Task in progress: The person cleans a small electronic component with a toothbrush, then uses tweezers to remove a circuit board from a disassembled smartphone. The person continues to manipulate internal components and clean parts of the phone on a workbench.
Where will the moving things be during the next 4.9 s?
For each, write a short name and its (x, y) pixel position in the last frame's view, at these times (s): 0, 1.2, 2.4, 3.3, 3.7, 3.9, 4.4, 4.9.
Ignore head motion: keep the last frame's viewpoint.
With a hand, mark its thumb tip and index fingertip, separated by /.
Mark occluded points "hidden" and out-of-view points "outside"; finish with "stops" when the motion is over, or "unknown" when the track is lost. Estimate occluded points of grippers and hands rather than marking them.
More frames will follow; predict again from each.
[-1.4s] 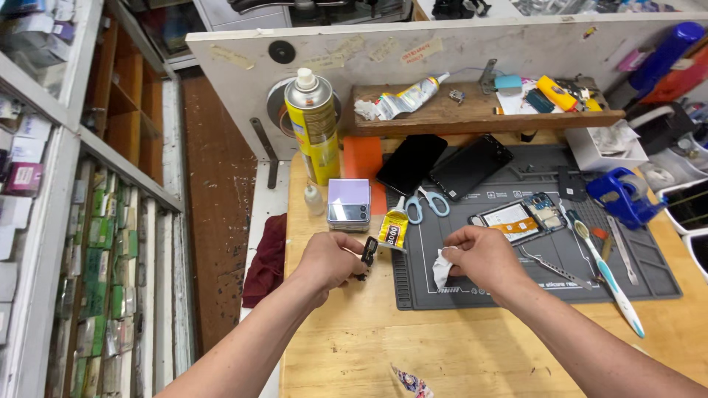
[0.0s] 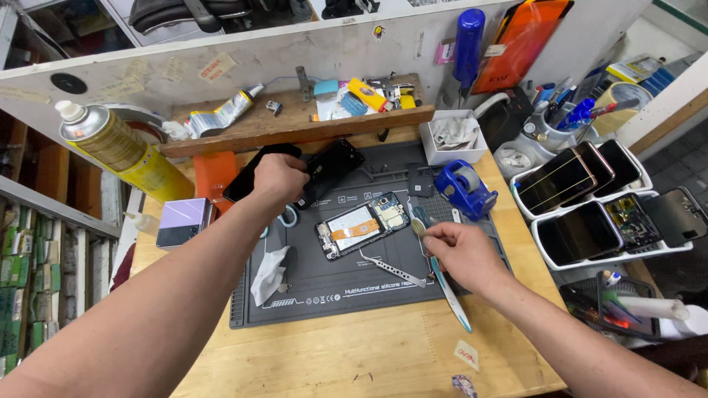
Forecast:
opened smartphone with orange flex cable: (361, 226) (370, 221) stops
curved metal tweezers: (392, 270) (388, 258) (357, 236) (355, 237) (363, 234) (371, 246) (373, 246) (414, 232)
left hand: (304, 174)/(305, 165) (356, 265)/(332, 225) (345, 236)/(338, 227) (344, 237)/(339, 229) stops
right hand: (425, 239)/(419, 237) (399, 275)/(407, 259) (372, 245)/(372, 235) (372, 247)/(373, 236) (377, 243)/(378, 235) (383, 257)/(385, 248) (386, 256)/(388, 250) (422, 239)/(420, 234)

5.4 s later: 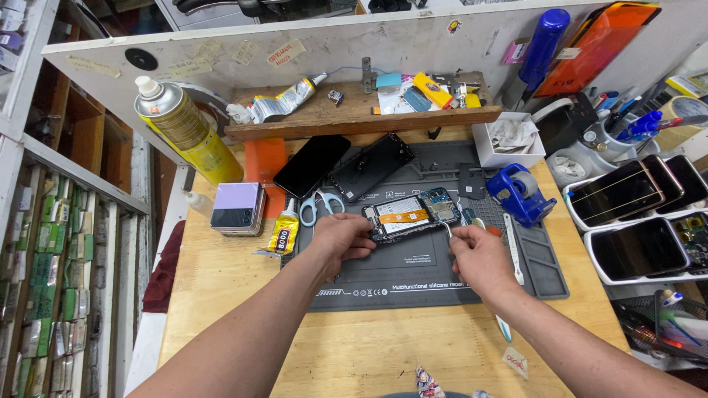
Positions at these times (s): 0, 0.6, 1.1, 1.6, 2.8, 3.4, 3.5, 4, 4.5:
blue phone circuit board: (440, 206) (441, 205) (435, 210) (433, 213) (433, 215) (433, 214) (433, 213) (433, 213) (426, 201)
curved metal tweezers: (449, 232) (453, 230) (444, 238) (445, 244) (447, 244) (448, 242) (448, 241) (455, 240) (447, 266)
left hand: (371, 225)/(369, 223) (371, 225)/(368, 223) (370, 241)/(363, 217) (412, 247)/(410, 236) (416, 240)/(412, 235) (413, 243)/(412, 242) (413, 243)/(412, 242) (415, 240)/(403, 208) (409, 243)/(391, 202)
right hand: (452, 240)/(449, 236) (454, 240)/(451, 235) (446, 248)/(447, 242) (442, 254)/(443, 245) (443, 253)/(443, 245) (444, 252)/(444, 244) (444, 252)/(444, 242) (451, 249)/(456, 242) (443, 238)/(460, 227)

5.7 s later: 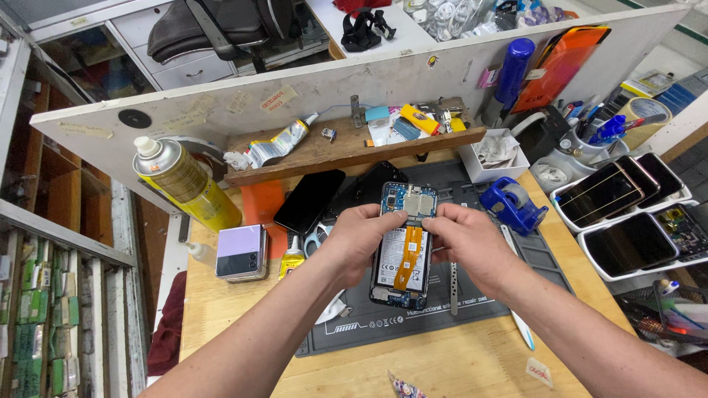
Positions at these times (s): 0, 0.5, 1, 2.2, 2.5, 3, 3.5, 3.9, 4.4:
opened smartphone with orange flex cable: (404, 247) (408, 236) (392, 235) (394, 234) (393, 236) (398, 242) stops
blue phone circuit board: (409, 201) (406, 193) (390, 194) (393, 192) (392, 194) (398, 199) stops
curved metal tweezers: (454, 285) (454, 285) (447, 279) (437, 214) (433, 220) (440, 200) (429, 198) (432, 200) (432, 194)
left hand: (403, 214)/(407, 219) (406, 207)/(411, 207) (394, 211)/(395, 208) (400, 213)/(397, 208) (402, 218)/(397, 209) (408, 226)/(402, 215) stops
right hand: (428, 222)/(423, 231) (438, 209)/(425, 212) (437, 277)/(461, 272) (437, 223)/(439, 211) (434, 230)/(435, 216) (426, 220)/(426, 197) (420, 221)/(419, 193) stops

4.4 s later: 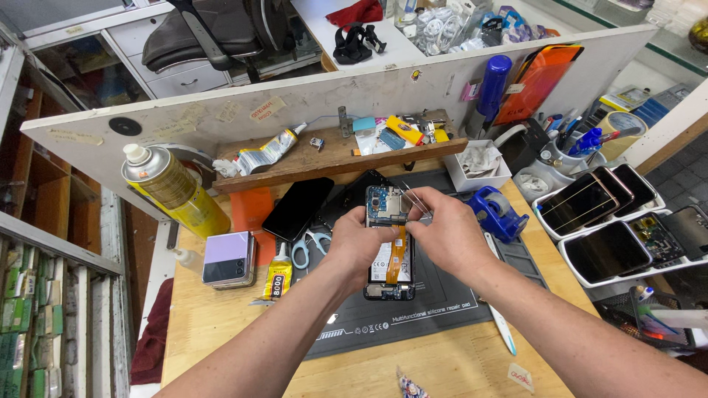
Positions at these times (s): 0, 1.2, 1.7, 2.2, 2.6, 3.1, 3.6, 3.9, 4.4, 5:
curved metal tweezers: (417, 201) (414, 210) (411, 211) (402, 217) (405, 211) (432, 198) (425, 204) (420, 211) (418, 227) (415, 231)
left hand: (399, 231)/(393, 220) (388, 218)/(394, 218) (388, 222)/(395, 223) (391, 219)/(399, 221) (388, 219)/(397, 220) (398, 232)/(395, 221) (398, 240)/(393, 222) (394, 241)/(390, 224) (390, 240)/(386, 223) (394, 235)/(388, 223)
right hand: (411, 227)/(407, 197) (410, 222)/(408, 198) (410, 229)/(403, 203) (408, 226)/(399, 201) (400, 229)/(393, 195) (429, 205)/(425, 201) (426, 213)/(420, 213) (423, 222)/(418, 210) (423, 234)/(415, 226) (424, 238)/(412, 230)

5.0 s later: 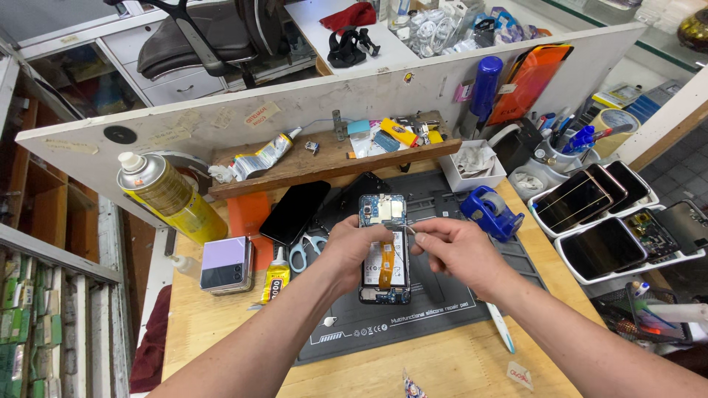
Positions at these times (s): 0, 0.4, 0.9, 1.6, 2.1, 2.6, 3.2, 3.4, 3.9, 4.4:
opened smartphone with orange flex cable: (384, 250) (380, 254) (383, 253) (383, 253) (386, 252) (389, 249) (387, 250) (385, 254) (392, 256) (391, 265)
blue phone circuit board: (383, 209) (379, 214) (379, 214) (382, 214) (381, 212) (384, 210) (386, 212) (383, 214) (393, 217) (398, 225)
curved metal tweezers: (413, 232) (417, 227) (417, 229) (415, 232) (419, 236) (422, 235) (423, 235) (424, 227) (419, 211) (427, 211)
left hand: (391, 236)/(385, 225) (394, 239)/(382, 229) (394, 240)/(384, 229) (396, 241)/(385, 227) (394, 239)/(389, 226) (396, 244)/(389, 226) (395, 244)/(390, 227) (394, 245)/(390, 228) (401, 249)/(396, 231) (400, 257)/(396, 237)
right hand: (421, 239)/(410, 231) (419, 237)/(412, 227) (418, 239)/(416, 226) (417, 238)/(416, 227) (420, 234)/(411, 236) (426, 231)/(418, 235) (423, 234)/(414, 237) (428, 234)/(426, 227) (408, 230)/(414, 199) (412, 228)/(418, 219)

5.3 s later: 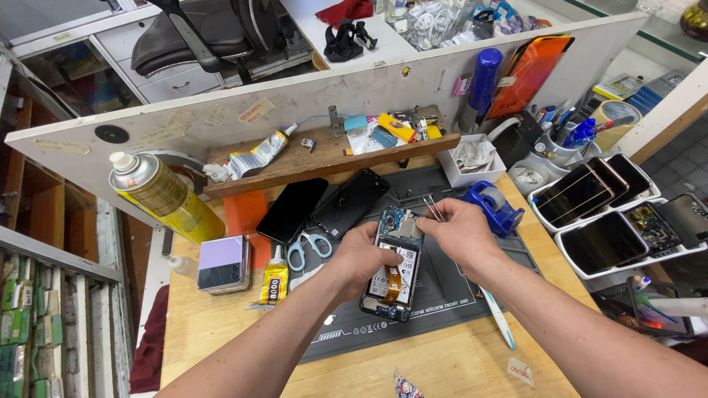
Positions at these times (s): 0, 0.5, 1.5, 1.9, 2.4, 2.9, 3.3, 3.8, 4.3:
opened smartphone with orange flex cable: (393, 265) (387, 270) (386, 284) stops
blue phone circuit board: (403, 224) (410, 216) (417, 213) (396, 212) (366, 203) (370, 206) (374, 208) (378, 213) (379, 212)
curved metal tweezers: (435, 210) (446, 211) (454, 209) (430, 202) (444, 213) (435, 198) (425, 199) (426, 193) (411, 193)
left hand: (401, 259)/(399, 238) (395, 260)/(394, 240) (400, 236)/(376, 193) (419, 229)/(374, 181) (340, 194)/(388, 192) (344, 191)/(394, 198) (346, 194)/(391, 201) (351, 198)/(392, 208) (354, 196)/(393, 207)
right hand: (419, 222)/(423, 221) (427, 217)/(430, 218) (438, 215)/(437, 214) (420, 204)/(415, 217) (451, 189)/(425, 208) (426, 200)/(414, 211) (418, 196)/(409, 213) (401, 206)/(401, 197) (395, 213)/(393, 192)

